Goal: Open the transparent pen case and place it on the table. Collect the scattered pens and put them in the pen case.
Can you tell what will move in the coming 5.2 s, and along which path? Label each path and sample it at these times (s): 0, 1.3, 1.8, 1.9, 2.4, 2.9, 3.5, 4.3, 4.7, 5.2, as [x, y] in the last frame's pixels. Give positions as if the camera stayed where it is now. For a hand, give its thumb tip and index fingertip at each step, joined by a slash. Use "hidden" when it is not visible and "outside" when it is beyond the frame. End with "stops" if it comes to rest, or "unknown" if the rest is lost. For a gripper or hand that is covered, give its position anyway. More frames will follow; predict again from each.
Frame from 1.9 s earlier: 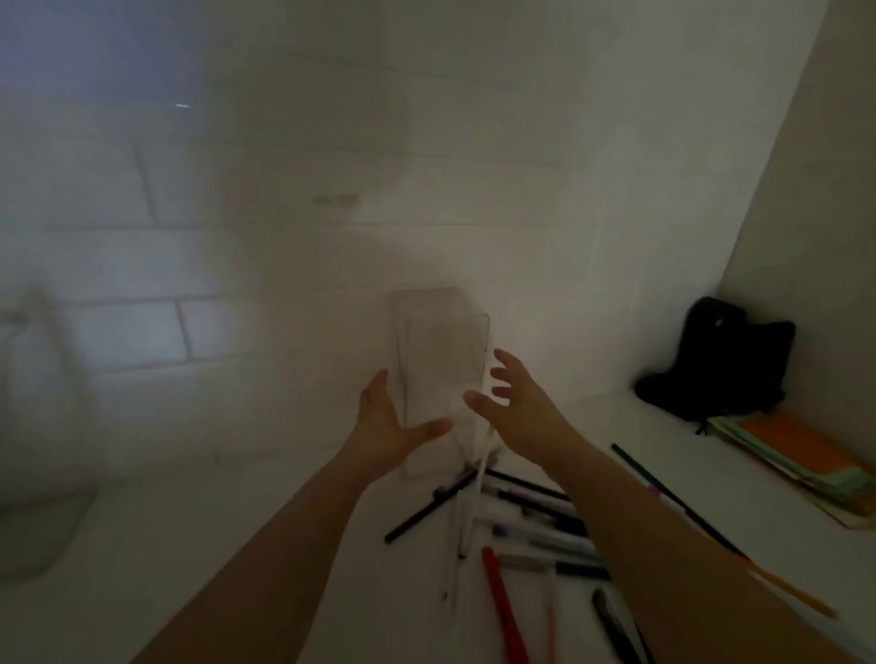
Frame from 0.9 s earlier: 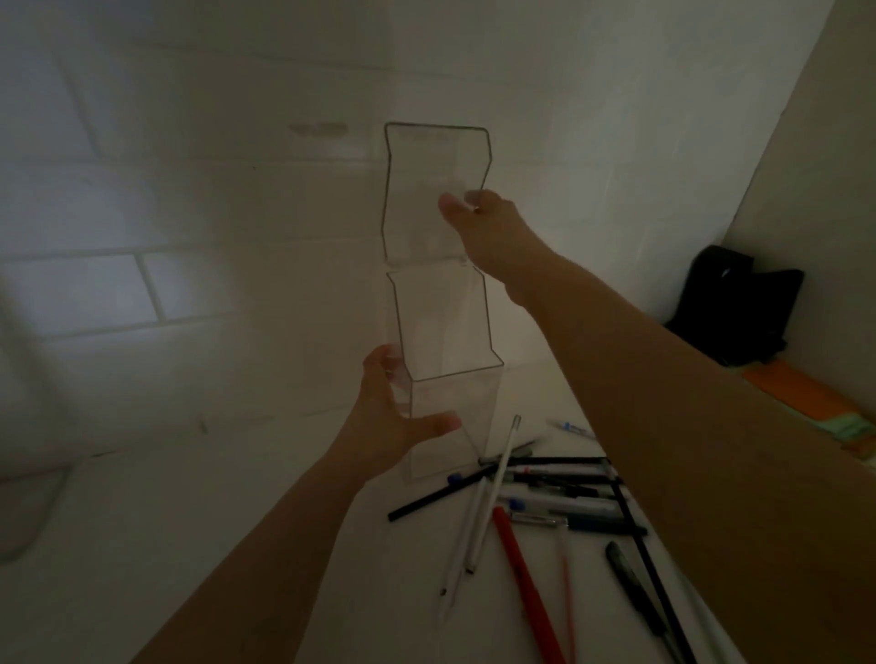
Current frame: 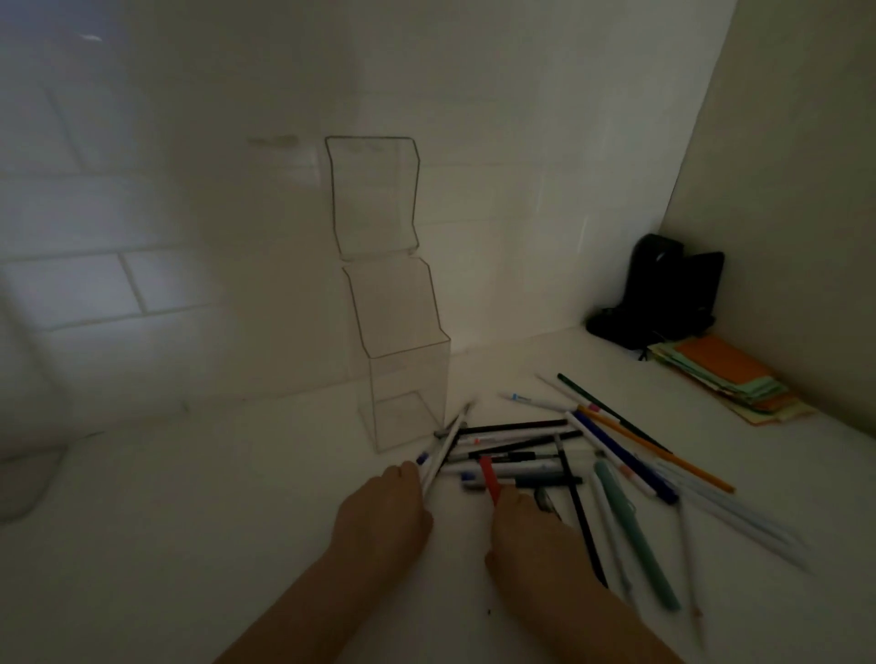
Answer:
bunch of red pens: [493, 486] [459, 402] [489, 251] [473, 224] [439, 274] [435, 375] stops
bunch of white and black gel pens: [435, 463] [464, 432] [346, 243] [368, 231] [384, 388] stops
bunch of dark teal and white pens: [523, 478] [523, 478] [523, 478] [523, 478] [523, 478] [523, 478] [502, 483] [474, 470] [433, 430] [353, 249]
bunch of black pencil and pen: [578, 513] [578, 513] [578, 513] [578, 513] [578, 513] [578, 513] [578, 513] [574, 505] [583, 456] [448, 196]
left hand: [413, 495]/[408, 475] [483, 462]/[471, 422] [375, 253]/[398, 278] [394, 238]/[416, 260] [415, 283]/[415, 285] [425, 388]/[439, 381] [486, 484]/[491, 454] [454, 482]/[441, 462] [449, 458]/[455, 452] [380, 264]/[382, 279]
right hand: [497, 529]/[502, 480] [413, 457]/[427, 421] [469, 208]/[450, 254] [455, 181]/[435, 224] [413, 263]/[413, 268] [497, 406]/[501, 402] [555, 455]/[566, 441] [554, 522]/[568, 513] [559, 446]/[553, 460] [421, 211]/[421, 227]

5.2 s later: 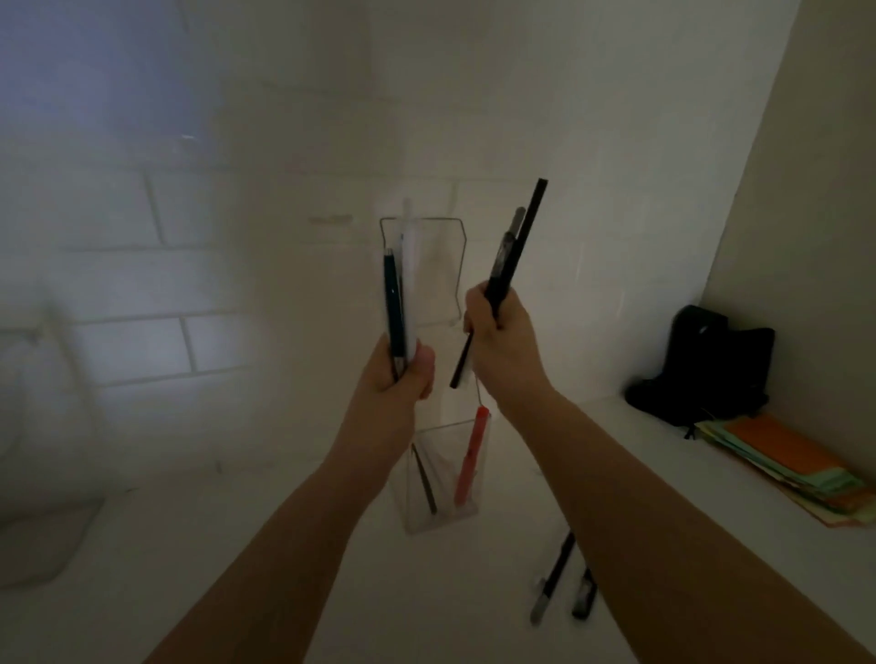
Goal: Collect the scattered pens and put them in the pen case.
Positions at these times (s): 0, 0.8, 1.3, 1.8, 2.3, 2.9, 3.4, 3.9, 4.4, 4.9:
transparent pen case with hinged lid: [438, 431] [438, 431] [436, 429] [461, 459] [465, 466] stops
bunch of dark teal and white pens: [398, 322] [454, 329] [420, 430] [420, 430] [420, 430] [420, 430] hidden hidden hidden hidden
bunch of black pencil and pen: [500, 282] [458, 431] [458, 431] hidden hidden hidden hidden hidden hidden hidden
pair of black and white pens: [564, 582] [564, 582] [564, 582] [564, 582] [601, 548] [551, 565] [507, 454] [469, 351] [465, 465] [465, 465]
mint green pen bunched with white pen: outside outside outside outside [705, 655] [681, 617] [654, 399] [505, 396] [491, 476] [491, 476]
bunch of white pens: [824, 651] [824, 651] [824, 651] [824, 651] [824, 651] [824, 651] hidden hidden hidden [775, 615]
left hand: [428, 342]/[430, 358] [467, 364]/[460, 331] [456, 480]/[394, 386] [479, 520]/[419, 409] [624, 593]/[608, 526] [554, 575]/[544, 546] [536, 433]/[555, 447] [484, 345]/[490, 341] [484, 360]/[494, 344] [644, 590]/[664, 580]
right hand: [468, 290]/[468, 305] [422, 315]/[436, 311] [435, 358]/[449, 348] [615, 460]/[608, 452] [645, 636]/[648, 595] [637, 581]/[647, 586] [634, 334]/[615, 374] [481, 380]/[483, 387] [508, 386]/[503, 377] [736, 653]/[783, 658]

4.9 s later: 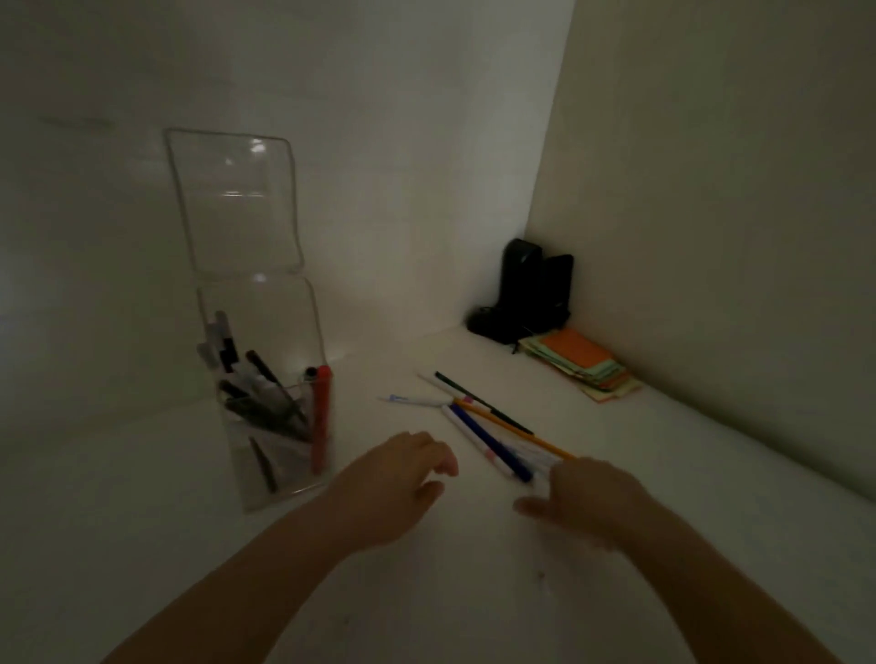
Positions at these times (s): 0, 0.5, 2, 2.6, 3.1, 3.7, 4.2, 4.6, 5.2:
dark blue pen bunched with white pen: [489, 442] [473, 448] [230, 278] [293, 441] stops
bunch of white pens: [550, 471] [555, 470] [320, 280] [294, 391] hidden hidden hidden hidden hidden
orange pencil bunched with white pen: [517, 431] [517, 431] [517, 431] [517, 431] [517, 431] [520, 431] [443, 406] [448, 333] [243, 281]
bunch of white pens: hidden hidden hidden hidden [538, 458] [526, 490] [522, 478] [526, 458] [309, 297]
left hand: [444, 471]/[461, 460] [468, 441]/[477, 425] [257, 272]/[267, 270] [275, 298]/[305, 289] [420, 424]/[440, 419] [475, 435]/[479, 444] [427, 409]/[432, 389] [452, 356]/[454, 368] [278, 298]/[288, 277]
right hand: [514, 502]/[549, 498] [560, 492]/[562, 479] [296, 244]/[301, 279] [305, 322]/[291, 317] [538, 459]/[542, 446] [536, 484]/[525, 469] [525, 472]/[519, 460] [517, 455]/[523, 459] [283, 270]/[291, 304]

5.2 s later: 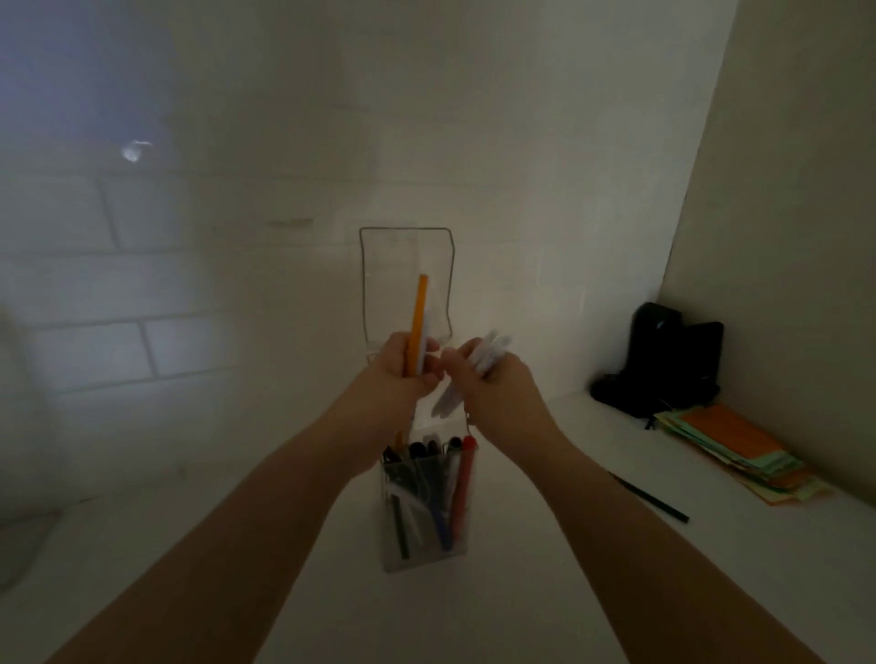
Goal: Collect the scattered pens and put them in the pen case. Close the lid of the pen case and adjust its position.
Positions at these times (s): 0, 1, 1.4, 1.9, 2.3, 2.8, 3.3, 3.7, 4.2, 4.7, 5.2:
orange pencil bunched with white pen: [413, 356] [464, 377] [440, 424] [438, 443] stops
bunch of white pens: [471, 374] [431, 447] hidden hidden hidden hidden hidden hidden hidden hidden hidden
dark green pencil bunched with white-pink pen: [643, 496] [643, 496] [643, 496] [643, 496] [590, 472] [472, 317] [439, 406] [436, 404] [433, 429] stops
left hand: [437, 370]/[448, 352] [380, 382]/[398, 371] [455, 497]/[380, 393] [451, 505]/[386, 403] [458, 509]/[391, 406] [452, 509]/[389, 405] [456, 518]/[392, 406] [453, 515]/[391, 405] [453, 517]/[390, 407] [449, 516]/[390, 403] [462, 525]/[396, 403]
right hand: [443, 345]/[448, 376] [495, 330]/[481, 338] [440, 388]/[423, 368] [598, 453]/[611, 437] [595, 482]/[593, 468] [452, 311]/[445, 340] [428, 357]/[447, 331] [426, 346]/[427, 336] [468, 277]/[473, 269] [489, 343]/[467, 315] [479, 461]/[508, 394]

